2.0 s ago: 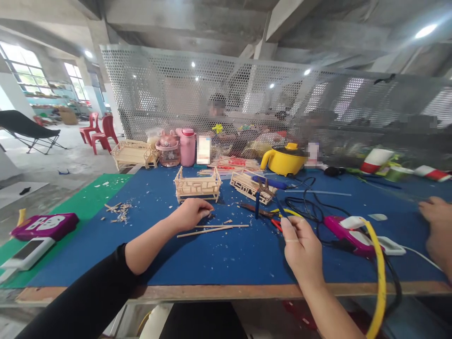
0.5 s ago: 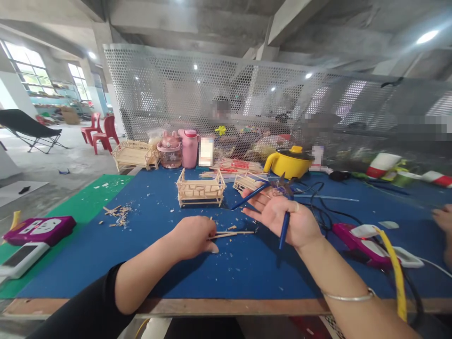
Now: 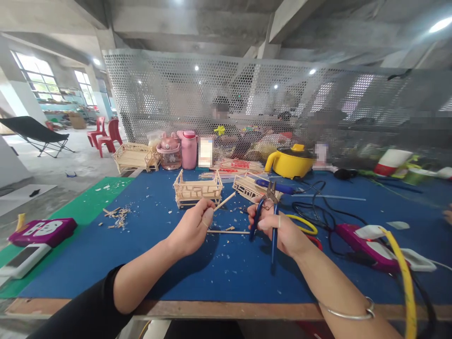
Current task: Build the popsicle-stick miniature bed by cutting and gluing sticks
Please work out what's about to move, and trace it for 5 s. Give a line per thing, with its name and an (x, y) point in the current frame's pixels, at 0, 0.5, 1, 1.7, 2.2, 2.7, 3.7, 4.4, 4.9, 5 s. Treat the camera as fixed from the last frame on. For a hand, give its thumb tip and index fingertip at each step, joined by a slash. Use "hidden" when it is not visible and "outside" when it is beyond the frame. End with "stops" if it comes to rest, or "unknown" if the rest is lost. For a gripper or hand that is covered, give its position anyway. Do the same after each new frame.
blue-handled cutting pliers: (267, 211) (254, 211) (247, 218) (246, 221) (247, 220) (246, 216) (238, 224) (241, 221) (239, 214) (239, 214)
thin wooden stick: (222, 203) (219, 200) (224, 208) (227, 211) (228, 212) (225, 213) (209, 204) (212, 203) (217, 201) (219, 202)
left hand: (213, 208)/(213, 215) (218, 213)/(219, 210) (219, 213)/(227, 214) (223, 217)/(230, 220) (223, 217)/(231, 221) (223, 217)/(229, 222) (206, 207)/(208, 217) (211, 206)/(213, 213) (216, 205)/(222, 211) (217, 207)/(223, 212)
right hand: (261, 223)/(256, 202) (247, 221)/(243, 207) (245, 231)/(241, 205) (248, 236)/(234, 214) (248, 235)/(238, 214) (252, 228)/(246, 213) (250, 234)/(243, 208) (254, 233)/(248, 208) (248, 233)/(234, 212) (248, 231)/(234, 212)

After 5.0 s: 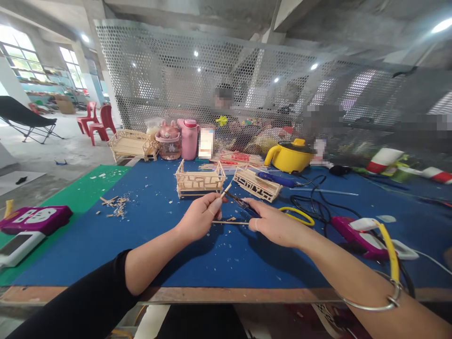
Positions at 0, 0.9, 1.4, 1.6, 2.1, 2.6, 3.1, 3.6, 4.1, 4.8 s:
blue-handled cutting pliers: (243, 205) (244, 204) (239, 201) (238, 203) (243, 215) (232, 221) (263, 212) (272, 220) stops
thin wooden stick: (223, 193) (226, 197) (220, 201) (219, 198) (197, 209) (186, 224) (173, 241) (174, 241) (180, 219) (180, 219)
left hand: (222, 197)/(227, 203) (226, 201)/(231, 207) (221, 201)/(225, 209) (219, 200)/(221, 211) (196, 207)/(195, 209) (207, 211)/(213, 212) (186, 209)/(185, 211) (205, 223)/(204, 224) (192, 178)/(183, 156) (189, 174)/(176, 159)
right hand: (252, 222)/(237, 203) (251, 220)/(240, 211) (251, 208)/(248, 197) (246, 218)/(242, 217) (258, 226)/(251, 209) (252, 227)/(236, 197) (259, 214)/(273, 199) (260, 211)/(274, 204) (269, 184)/(276, 168) (271, 171)/(276, 169)

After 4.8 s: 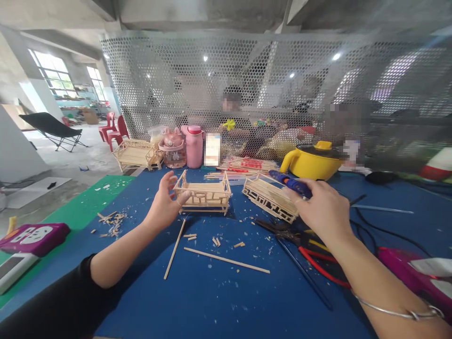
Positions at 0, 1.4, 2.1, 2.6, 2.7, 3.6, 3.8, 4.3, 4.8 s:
miniature wooden stick bed: (203, 194) (213, 208) (213, 208) (214, 207) (213, 207) (214, 207) (212, 207) (212, 200) (212, 202)
blue hot glue gun: (293, 185) (290, 208) (274, 210) (274, 209) (278, 207) (298, 202) (310, 190) (303, 211) (271, 229)
left hand: (187, 190)/(174, 171) (200, 208)/(197, 201) (200, 208)/(197, 200) (201, 208)/(197, 199) (201, 209)/(197, 199) (201, 209)/(197, 199) (200, 209)/(196, 200) (190, 195)/(189, 193) (192, 199)/(189, 192)
right hand: (288, 186)/(294, 182) (284, 216)/(277, 210) (274, 220)/(271, 214) (275, 218)/(272, 212) (276, 218)/(273, 210) (289, 211)/(285, 208) (297, 199)/(295, 204) (286, 218)/(286, 198) (278, 231)/(266, 209)

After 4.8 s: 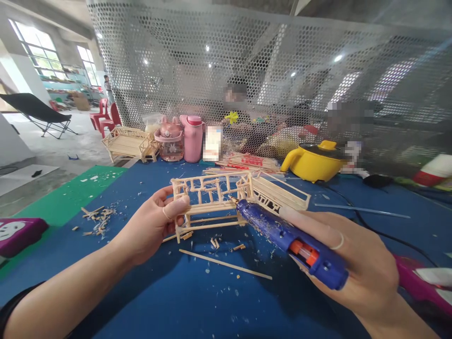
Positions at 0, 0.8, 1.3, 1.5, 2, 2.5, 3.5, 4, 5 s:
miniature wooden stick bed: (213, 202) (215, 203) (215, 204) (216, 204) (216, 204) (214, 205) (214, 204) (216, 208) (218, 211)
blue hot glue gun: (291, 241) (289, 236) (302, 231) (299, 231) (303, 229) (316, 183) (306, 197) stops
short cut wooden stick piece: (239, 248) (239, 248) (239, 248) (239, 248) (239, 248) (239, 248) hidden hidden (243, 217)
right hand: (294, 241)/(284, 216) (285, 235)/(279, 212) (291, 235)/(293, 211) (291, 235)/(292, 211) (293, 234)/(293, 208) (310, 188)/(315, 178) (233, 250)/(221, 235) (219, 244)/(213, 244) (251, 214)/(244, 212)

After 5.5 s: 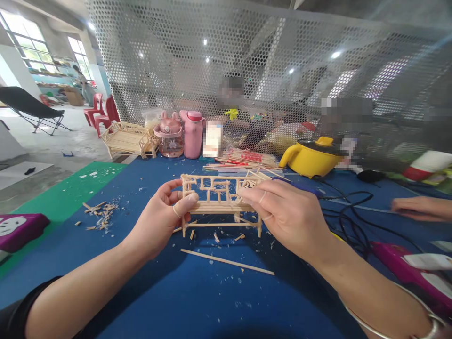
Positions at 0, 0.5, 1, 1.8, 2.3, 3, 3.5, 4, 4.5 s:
miniature wooden stick bed: (221, 204) (221, 204) (221, 205) (227, 198) (247, 198) (244, 209) (242, 210) (208, 177) (218, 196)
left hand: (198, 193)/(190, 183) (199, 192)/(190, 183) (199, 193)/(190, 184) (201, 199)/(174, 167) (242, 200)/(238, 190) (239, 219)/(235, 203) (236, 221)/(230, 204) (209, 166)/(201, 154) (214, 178)/(209, 173)
right hand: (253, 198)/(239, 194) (251, 197)/(238, 195) (250, 200)/(235, 190) (262, 197)/(260, 188) (271, 195)/(273, 175) (261, 208)/(264, 186) (257, 219)/(266, 186) (284, 203)/(289, 180) (232, 197)/(222, 183)

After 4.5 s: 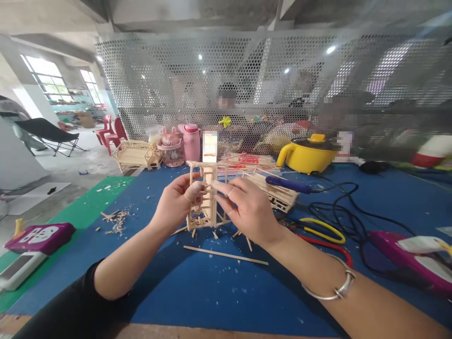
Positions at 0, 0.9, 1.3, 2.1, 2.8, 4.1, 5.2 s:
miniature wooden stick bed: (209, 196) (203, 201) (202, 196) (190, 186) (190, 187) (203, 196) (228, 203)
left hand: (203, 181)/(201, 177) (198, 181)/(205, 185) (193, 178)/(200, 182) (173, 166)/(185, 171) (171, 165)/(184, 170) (191, 181)/(201, 184) (244, 199)/(244, 185)
right hand: (219, 195)/(211, 184) (205, 186)/(203, 189) (231, 183)/(227, 182) (234, 213)/(232, 211) (229, 207)/(242, 214) (226, 230)/(230, 233) (249, 219)/(254, 241)

